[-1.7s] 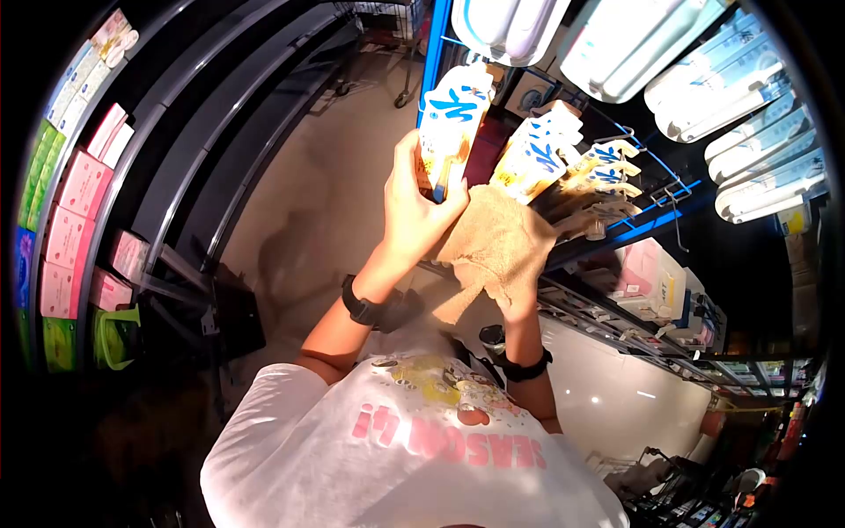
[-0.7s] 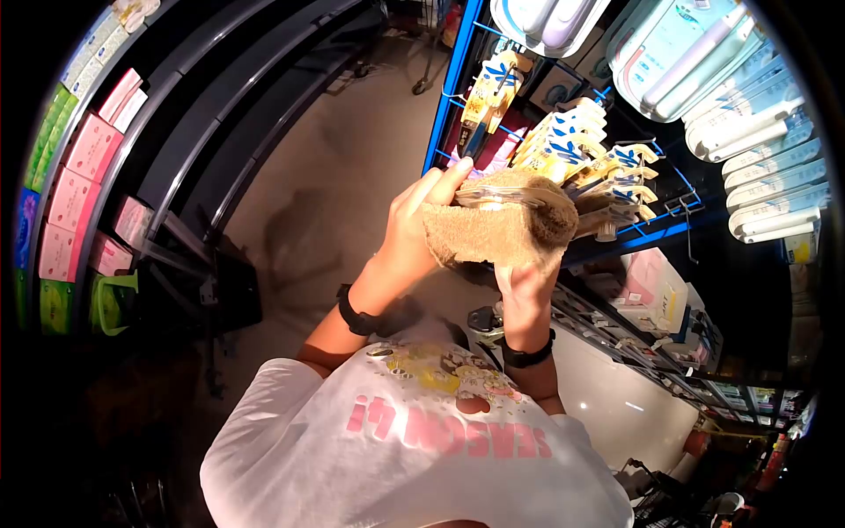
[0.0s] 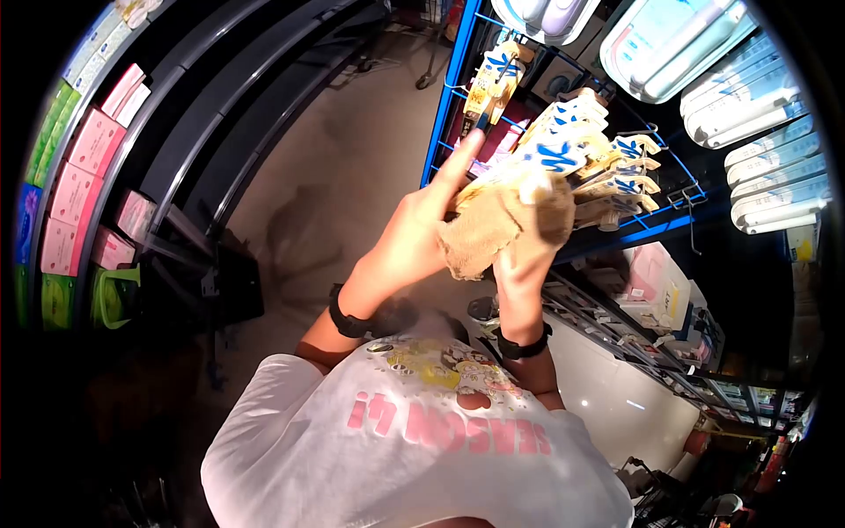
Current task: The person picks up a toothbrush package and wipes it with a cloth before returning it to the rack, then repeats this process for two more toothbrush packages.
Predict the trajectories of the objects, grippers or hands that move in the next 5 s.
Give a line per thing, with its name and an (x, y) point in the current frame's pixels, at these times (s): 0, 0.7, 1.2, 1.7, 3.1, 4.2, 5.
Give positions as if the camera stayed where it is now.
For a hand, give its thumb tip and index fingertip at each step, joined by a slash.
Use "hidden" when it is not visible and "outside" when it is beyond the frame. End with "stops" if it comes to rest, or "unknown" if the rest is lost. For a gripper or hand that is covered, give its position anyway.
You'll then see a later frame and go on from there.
tan cloth: (502, 224) (496, 243) (459, 253) (471, 255) (490, 216) (498, 223) (556, 215)
yellow toothbrush package: (522, 187) (506, 129) (407, 149) (418, 141) hidden hidden (508, 72)
blue toothbrush twin pack with purple brush: (544, 16) (544, 16) (544, 16) (544, 16) (544, 16) outside (523, 186)
left hand: (486, 219)/(475, 133) (429, 186)/(465, 180) (418, 160)/(434, 145) (422, 137)/(434, 129) (534, 39)/outside (511, 50)/outside (454, 210)/(461, 181)
right hand: (499, 216)/(538, 173) (472, 233)/(477, 199) (434, 247)/(440, 233) (448, 248)/(452, 239) (483, 191)/(481, 190) (497, 218)/(504, 191) (529, 213)/(524, 195)

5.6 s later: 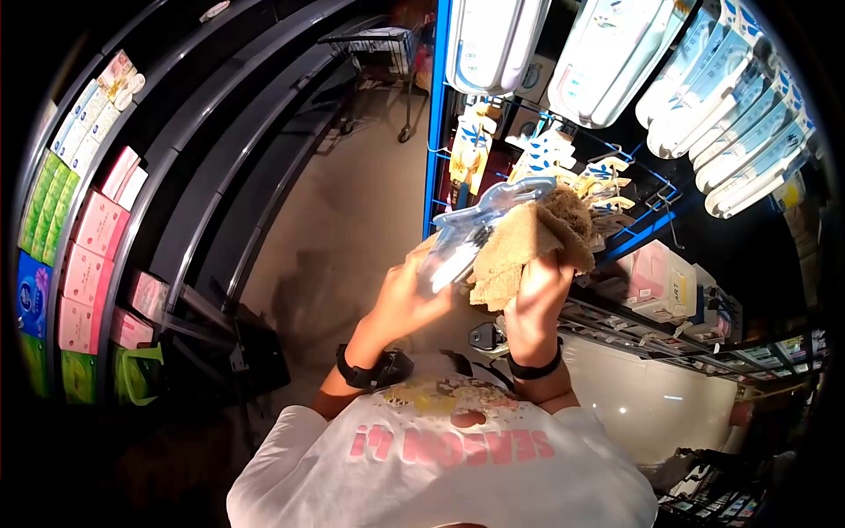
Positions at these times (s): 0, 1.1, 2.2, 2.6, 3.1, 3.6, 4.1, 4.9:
tan cloth: (531, 240) (560, 267) (553, 227) (540, 227) (520, 249) (478, 265) (475, 279) (535, 243)
blue toothbrush twin pack with purple brush: (475, 231) (469, 262) (464, 239) (462, 235) (458, 222) (405, 170) (351, 192) (445, 253)
left hand: (449, 294)/(437, 244) (437, 271)/(431, 250) (440, 275)/(433, 244) (449, 293)/(445, 242) (444, 285)/(438, 226) (430, 233)/(404, 196) (407, 226)/(408, 198) (405, 288)/(397, 241)
right hand: (516, 227)/(521, 204) (519, 275)/(536, 229) (563, 248)/(565, 198) (554, 217)/(542, 183) (507, 238)/(507, 201) (447, 268)/(456, 230) (468, 265)/(465, 250) (508, 245)/(524, 214)

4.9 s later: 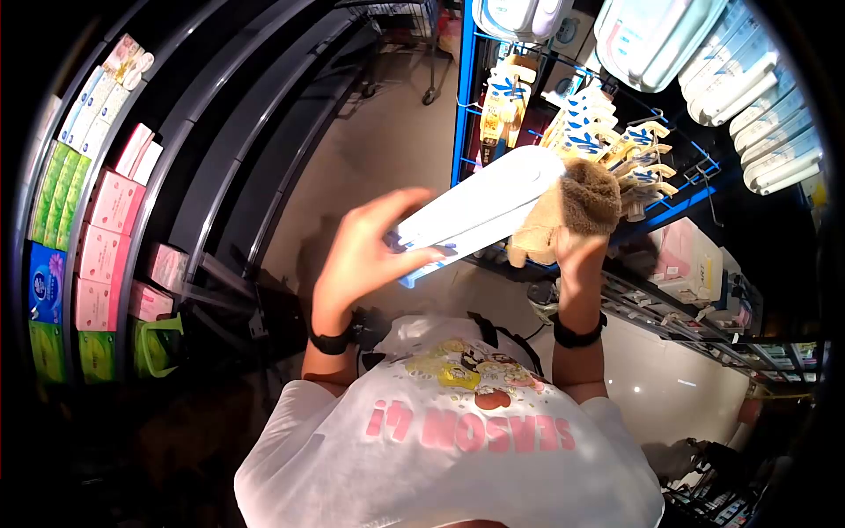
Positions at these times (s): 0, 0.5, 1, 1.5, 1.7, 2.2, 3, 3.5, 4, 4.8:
tan cloth: (574, 205) (571, 232) (542, 235) (499, 246) (500, 247) (502, 255) (592, 212) (541, 210) (485, 240) (606, 143)
blue toothbrush twin pack with purple brush: (478, 211) (476, 222) (496, 189) (423, 147) (384, 141) (377, 153) (458, 226) (464, 170) (498, 114) outside
left hand: (435, 247)/(427, 196) (435, 252)/(415, 238) (470, 238)/(456, 219) (445, 199)/(427, 160) (407, 182)/(398, 152) (373, 165)/(387, 144) (388, 234)/(389, 199) (391, 222)/(389, 222) (437, 183)/(434, 184) (533, 8)/outside
right hand: (546, 205)/(563, 173) (565, 241)/(571, 185) (521, 217)/(541, 181) (467, 244)/(477, 218) (470, 241)/(473, 215) (478, 250)/(484, 215) (588, 190)/(593, 164) (524, 225)/(534, 173) (443, 209)/(455, 180) (577, 94)/(587, 52)

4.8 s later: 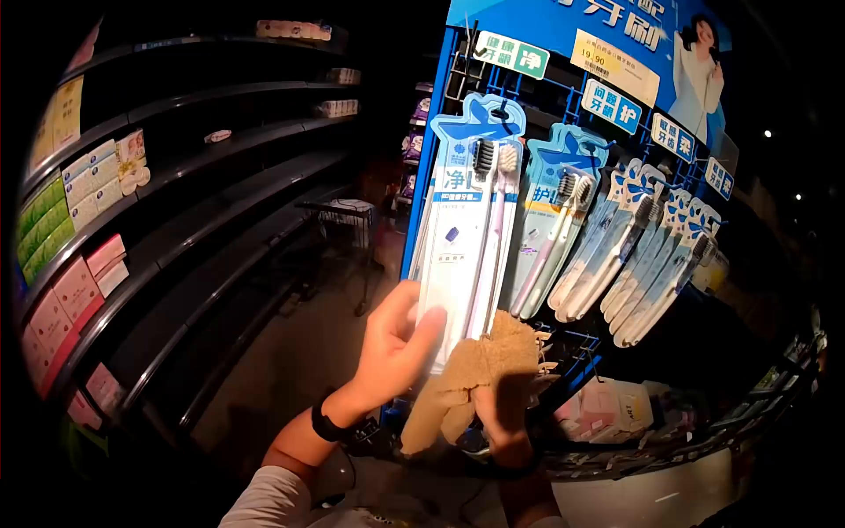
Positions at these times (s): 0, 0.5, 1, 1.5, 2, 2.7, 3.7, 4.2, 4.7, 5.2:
tan cloth: (482, 374) (506, 367) (550, 370) (557, 379) (550, 421) (538, 408) (478, 434) (535, 396) (517, 398) (527, 404)
blue toothbrush twin pack with purple brush: (469, 231) (467, 275) stops
blue toothbrush twin pack with yellow stripe: (554, 222) (554, 222) (543, 218) (579, 234) (555, 378) (485, 393) (494, 371) (471, 385) (457, 385) (458, 396)
left hand: (441, 308)/(446, 295) (434, 303)/(420, 269) (529, 285)/(514, 254) (527, 313)/(528, 295) (485, 402)/(484, 393) (444, 410)/(442, 405) (440, 403)/(440, 394) (422, 403)/(421, 395) (414, 405)/(413, 397) (402, 401)/(415, 391)
right hand: (466, 347)/(470, 324) (550, 357)/(535, 330) (588, 368)/(573, 344) (587, 368)/(580, 341) (539, 417)/(558, 389) (532, 409)/(548, 378) (483, 427)/(489, 409) (511, 397)/(526, 372) (484, 408)/(496, 387) (510, 396)/(510, 384)

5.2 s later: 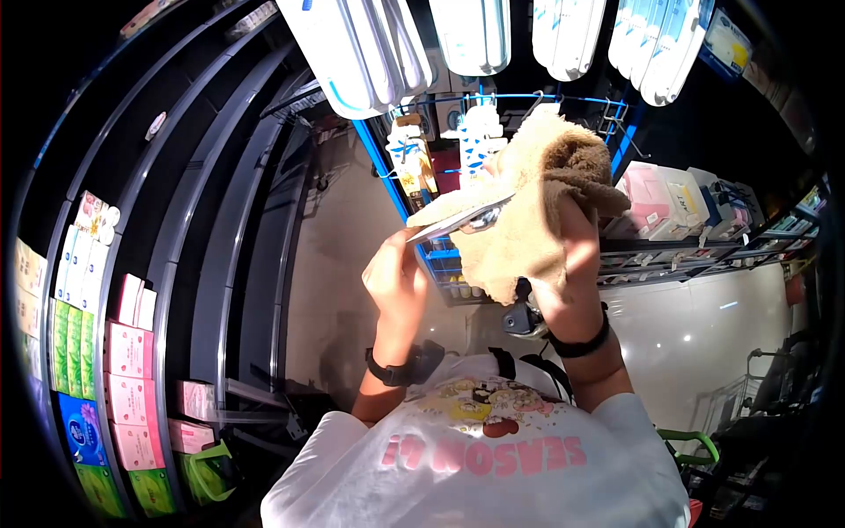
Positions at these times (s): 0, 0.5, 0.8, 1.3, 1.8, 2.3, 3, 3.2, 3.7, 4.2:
tan cloth: (544, 201) (534, 184) (527, 185) (537, 190) (498, 197) (498, 195) (536, 213) (537, 213) (474, 253) (496, 268)
blue toothbrush twin pack with yellow stripe: (465, 215) (449, 210) (451, 211) (460, 207) (468, 167) (446, 188) (389, 185) (388, 186) (385, 179) (363, 193)
left hand: (404, 246)/(408, 229) (390, 240)/(391, 231) (399, 237)/(396, 234) (428, 237)/(427, 232) (411, 252)/(412, 224) (400, 253)/(401, 230) (419, 240)/(412, 225) (421, 249)/(417, 231) (415, 251)/(404, 243) (407, 244)/(383, 213)
right hand: (514, 194)/(508, 178) (520, 177)/(510, 148) (518, 225)/(520, 156) (548, 241)/(553, 167) (468, 236)/(476, 178) (471, 205)/(466, 182) (500, 208)/(497, 174) (500, 226)/(501, 185) (442, 255)/(452, 219) (489, 258)/(486, 218)

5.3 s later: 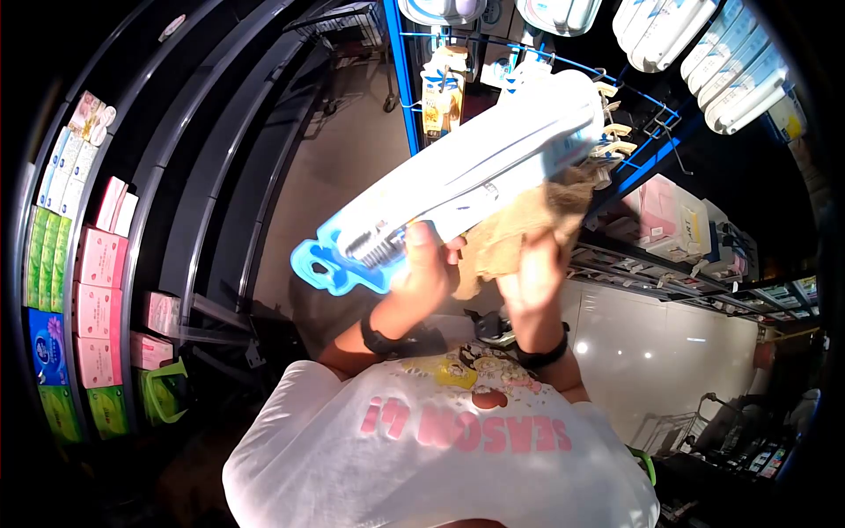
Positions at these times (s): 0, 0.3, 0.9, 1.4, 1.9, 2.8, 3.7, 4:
tan cloth: (528, 224) (502, 232) (552, 203) (551, 214) (617, 151) (613, 180) (665, 116) (635, 103)
blue toothbrush twin pack with yellow stripe: (456, 182) (452, 174) (380, 128) (508, 77) (551, 93) (575, 123) outside outside
left hand: (405, 221)/(433, 185) (423, 205)/(443, 177) (336, 102)/(338, 101) (467, 86)/(505, 97) (507, 105)/(538, 118) (520, 195)/(529, 187) (612, 4)/outside (548, 6)/outside
right hand: (546, 213)/(542, 167) (476, 230)/(485, 182) (543, 188)/(562, 153) (541, 213)/(557, 167) (582, 152)/(596, 114) (584, 182)/(588, 148) (634, 70)/(650, 32) (644, 88)/(658, 56)

